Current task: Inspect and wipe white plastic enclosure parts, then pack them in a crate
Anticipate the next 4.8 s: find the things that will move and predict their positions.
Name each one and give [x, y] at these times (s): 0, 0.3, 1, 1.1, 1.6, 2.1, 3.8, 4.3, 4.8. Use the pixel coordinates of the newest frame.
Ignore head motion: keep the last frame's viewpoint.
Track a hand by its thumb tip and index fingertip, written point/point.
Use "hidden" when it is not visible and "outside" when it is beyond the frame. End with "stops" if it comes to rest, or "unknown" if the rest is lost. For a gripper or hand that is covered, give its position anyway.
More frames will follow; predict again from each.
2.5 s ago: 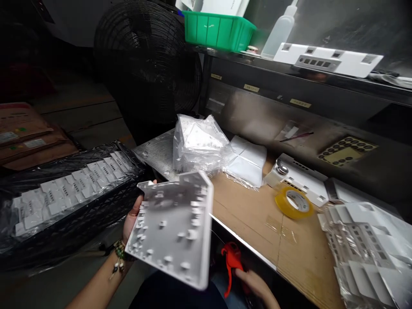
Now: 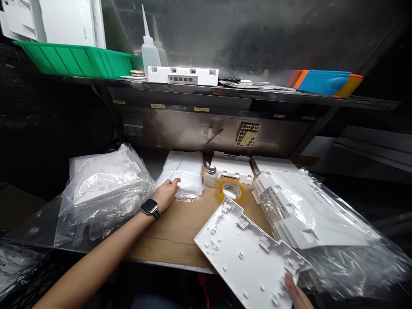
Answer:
white plastic enclosure cover: hidden [250, 253] [252, 253] [251, 253] [251, 252] [247, 257] [184, 247] [179, 219] [225, 202]
clear plastic bag: hidden hidden hidden hidden hidden hidden [199, 200] [191, 206] [183, 213]
left hand: [178, 189]/[182, 183] [178, 188]/[177, 182] [174, 184]/[177, 181] [176, 187]/[178, 182] [179, 185]/[177, 182] [180, 180]/[177, 180] [195, 199]/[191, 194] [188, 193]/[188, 194] [183, 192]/[192, 178]

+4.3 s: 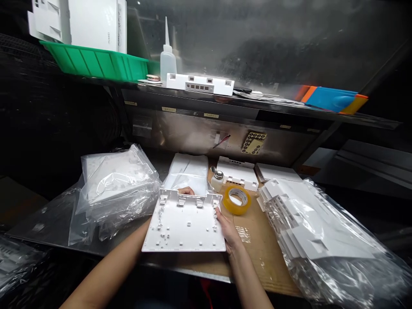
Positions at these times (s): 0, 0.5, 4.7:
white plastic enclosure cover: [187, 223] [232, 209] [106, 174]
clear plastic bag: [198, 210] [190, 217] [173, 221]
clear plastic bag: hidden [184, 190] [107, 192]
left hand: [195, 197]/[194, 198] [190, 195]/[199, 183] [96, 205]/[83, 186]
right hand: [214, 208]/[207, 210] [253, 222]/[249, 217] [100, 206]/[92, 176]

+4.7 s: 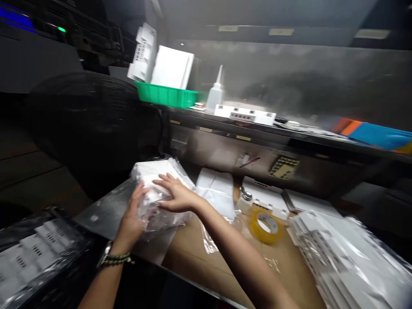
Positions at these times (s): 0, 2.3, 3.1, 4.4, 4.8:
white plastic enclosure cover: hidden [245, 258] [259, 253] [242, 253] [238, 251]
clear plastic bag: [156, 196] [163, 186] stops
right hand: [157, 208]/[154, 181] [308, 288]/[307, 267] [307, 295]/[318, 273] outside/[297, 293] outside/[291, 285]

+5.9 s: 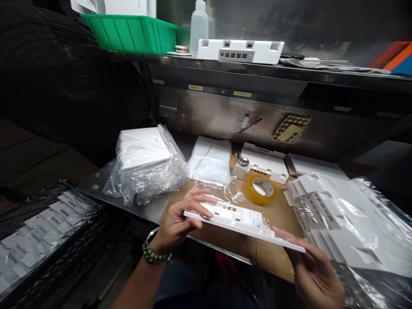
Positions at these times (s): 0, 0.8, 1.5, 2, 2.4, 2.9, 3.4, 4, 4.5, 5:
white plastic enclosure cover: [241, 223] [198, 207] [198, 206] [201, 195] [205, 199] [205, 195] [201, 205] [205, 228] [213, 225] [222, 225]
small white wipe: hidden hidden hidden [196, 219] [188, 230] [265, 218] [257, 223] [265, 192] [269, 193] [227, 187]
left hand: [202, 216]/[210, 211] [180, 213]/[183, 196] [181, 212]/[185, 193] [195, 196]/[196, 178] [202, 200]/[199, 177] [183, 202]/[183, 184] [176, 211]/[172, 185] [174, 225]/[173, 198] [185, 233]/[189, 201] [228, 233]/[214, 190]
right hand: [286, 253]/[287, 241] [253, 184]/[258, 184] [247, 160]/[244, 162] [204, 219]/[198, 212] [198, 236]/[188, 228] [268, 226]/[267, 218] [263, 233]/[257, 225] [273, 199]/[271, 190] [274, 201]/[275, 194] [237, 198]/[235, 191]

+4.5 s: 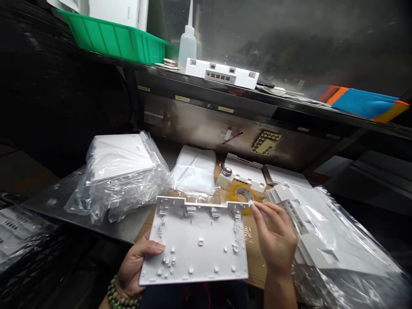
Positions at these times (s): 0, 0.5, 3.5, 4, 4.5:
white plastic enclosure cover: [196, 240] [206, 240] outside hidden hidden
red air blow gun: hidden hidden outside [202, 285] hidden
small white wipe: [250, 203] [212, 200] hidden hidden hidden
left hand: [166, 252]/[171, 214] [212, 248]/[198, 202] outside unknown
right hand: [255, 211]/[255, 204] [221, 211]/[220, 205] outside [200, 300]/[203, 292] unknown

